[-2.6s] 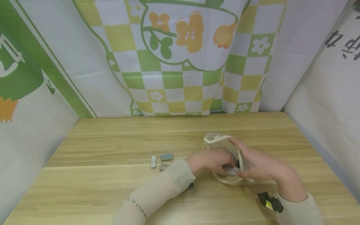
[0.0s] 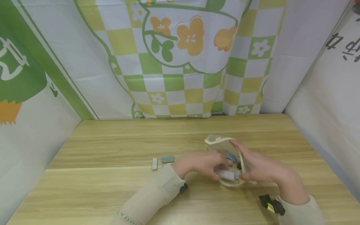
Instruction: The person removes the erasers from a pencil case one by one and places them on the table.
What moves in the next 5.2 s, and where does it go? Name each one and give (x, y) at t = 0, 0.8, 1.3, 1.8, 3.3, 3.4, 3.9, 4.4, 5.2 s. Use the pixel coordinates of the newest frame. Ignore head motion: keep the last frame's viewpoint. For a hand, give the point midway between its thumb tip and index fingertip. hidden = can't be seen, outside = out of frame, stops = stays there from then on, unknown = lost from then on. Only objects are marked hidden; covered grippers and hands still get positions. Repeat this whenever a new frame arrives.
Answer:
long white eraser: (226, 174) (215, 171) (208, 170) (202, 170) (178, 170) (176, 170) (169, 170) (164, 172) (158, 175)
left hand: (216, 172) (208, 170) (201, 169) (195, 170) (173, 169) (172, 169) (165, 170) (160, 171) (154, 175)

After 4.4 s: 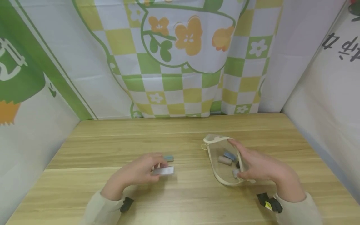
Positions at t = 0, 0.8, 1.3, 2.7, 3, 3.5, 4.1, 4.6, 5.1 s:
long white eraser: (163, 171) (157, 175) (157, 177) (156, 179) stops
left hand: (159, 170) (153, 174) (152, 176) (152, 177) (152, 177) (153, 176) (158, 171) (163, 170) (169, 168)

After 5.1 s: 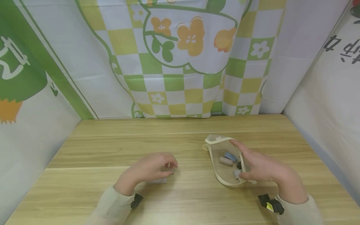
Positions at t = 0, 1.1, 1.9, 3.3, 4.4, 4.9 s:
left hand: (170, 168) (196, 160) (212, 164) (228, 169) stops

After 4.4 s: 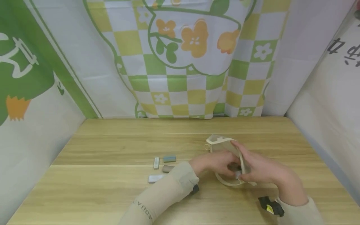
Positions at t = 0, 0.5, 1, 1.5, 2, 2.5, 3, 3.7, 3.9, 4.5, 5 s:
short pale grey eraser: (238, 174) (238, 174) (238, 177) (236, 180) (235, 180) (234, 180) (234, 178) (234, 176) (233, 176) (230, 177) (227, 175)
left hand: (232, 170) (231, 172) (230, 176) (230, 179) (230, 178) (228, 178) (228, 176) (227, 173) (226, 172) (223, 174) (221, 173)

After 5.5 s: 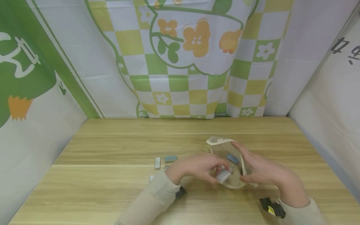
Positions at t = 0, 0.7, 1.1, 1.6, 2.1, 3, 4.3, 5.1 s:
short pale grey eraser: (223, 176) (215, 173) (210, 172) (205, 170) (200, 171) (190, 173) (182, 178) (180, 181)
left hand: (217, 174) (209, 171) (205, 170) (201, 168) (195, 169) (185, 172) (178, 176) (176, 179)

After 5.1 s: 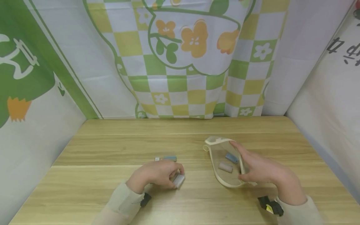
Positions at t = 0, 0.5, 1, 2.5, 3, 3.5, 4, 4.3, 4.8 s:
left hand: (175, 179) (175, 181) (175, 180) (186, 166) (195, 163) (206, 162) (213, 162) (217, 163) (220, 165)

